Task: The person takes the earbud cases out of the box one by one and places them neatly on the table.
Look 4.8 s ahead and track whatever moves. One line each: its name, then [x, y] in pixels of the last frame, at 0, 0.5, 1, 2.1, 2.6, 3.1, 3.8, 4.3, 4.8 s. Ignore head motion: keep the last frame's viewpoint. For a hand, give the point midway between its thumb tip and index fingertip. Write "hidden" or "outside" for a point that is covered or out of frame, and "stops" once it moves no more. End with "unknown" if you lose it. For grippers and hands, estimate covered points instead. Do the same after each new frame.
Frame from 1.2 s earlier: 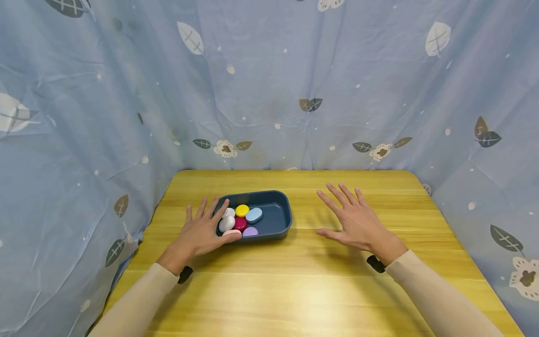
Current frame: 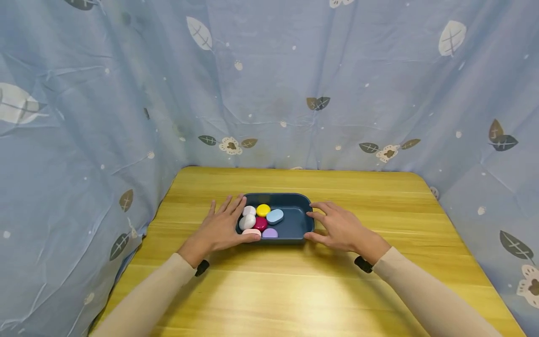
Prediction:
dark blue plastic box: [275, 218] [289, 221] stops
light blue earbud case: [275, 216] [275, 216] [275, 216] [275, 216] [294, 222] [292, 223] [298, 210] [316, 196] [337, 194]
left hand: [250, 217] [262, 220] [262, 222] unknown
right hand: [303, 226] [320, 231] [323, 233] [288, 222] [286, 229] [286, 227] [291, 211] [311, 199] [332, 197]

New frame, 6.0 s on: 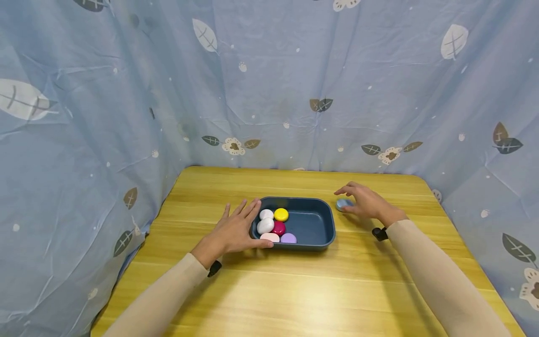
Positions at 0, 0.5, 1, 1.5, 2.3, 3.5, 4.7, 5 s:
white oval earbud case: [265, 226] [265, 226] [265, 226] [265, 226] [265, 225] [270, 225] [293, 208] [309, 203]
right hand: [336, 202] [317, 197] [292, 207] [274, 222] [262, 228] [265, 227] [290, 211] [305, 205]

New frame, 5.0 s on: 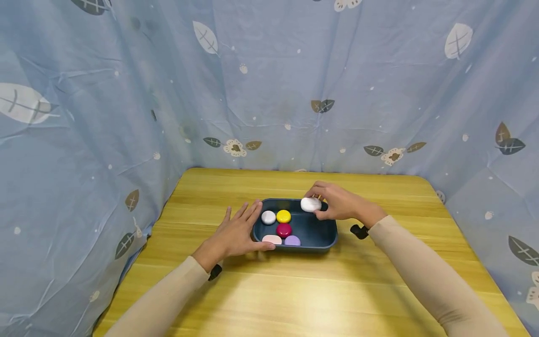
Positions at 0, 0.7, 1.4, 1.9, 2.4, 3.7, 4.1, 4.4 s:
white oval earbud case: [311, 204] [347, 200] [369, 203] [370, 207] [369, 208] hidden [371, 210] [371, 210]
right hand: [307, 207] [344, 202] [366, 204] [367, 208] [367, 209] [303, 209] [280, 226] [273, 234]

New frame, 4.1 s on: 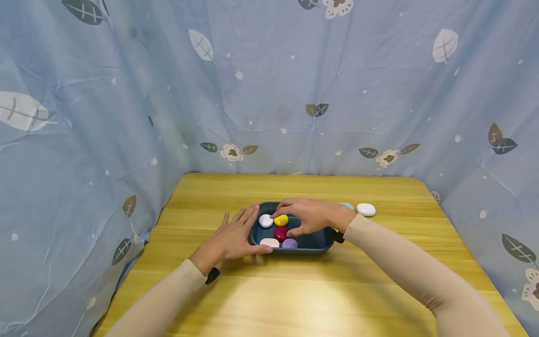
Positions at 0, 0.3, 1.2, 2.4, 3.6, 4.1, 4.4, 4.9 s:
pink earbud case: [269, 242] [269, 242] [271, 242] [274, 231] [319, 202] [354, 198] [372, 201] [386, 205]
right hand: [277, 228] [270, 237] [266, 249] [268, 233] [317, 204] [351, 201] [367, 203] [382, 206]

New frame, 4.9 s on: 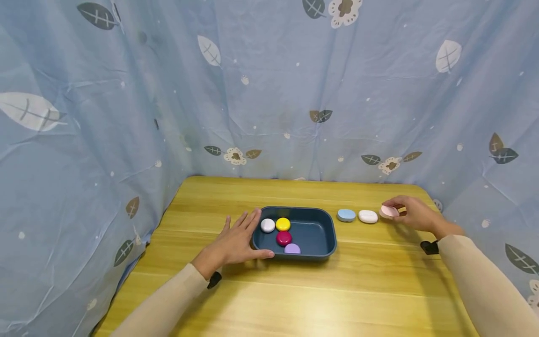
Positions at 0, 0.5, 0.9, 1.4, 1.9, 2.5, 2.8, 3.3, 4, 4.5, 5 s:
purple earbud case: [292, 249] [292, 249] [292, 249] [292, 249] [292, 249] [292, 249] [292, 249] [292, 249] [292, 249] [292, 247] [295, 237]
right hand: [384, 212] [386, 216] [386, 216] [383, 209] [355, 204] [315, 216] [301, 227] [289, 248] [289, 256] [288, 253] [292, 241]

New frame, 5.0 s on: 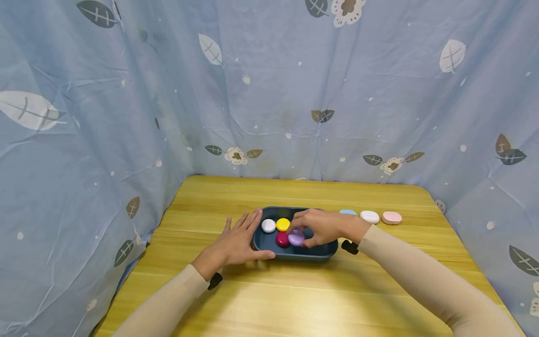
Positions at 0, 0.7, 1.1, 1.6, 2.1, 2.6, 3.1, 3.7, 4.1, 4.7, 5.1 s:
purple earbud case: [296, 238] [324, 220] [345, 218] [355, 227] [353, 234] [352, 235] [353, 237] hidden hidden hidden hidden
right hand: [293, 241] [319, 223] [340, 221] [350, 230] [348, 237] [349, 237] [330, 222] [291, 234] [281, 241] [279, 243] [281, 238]

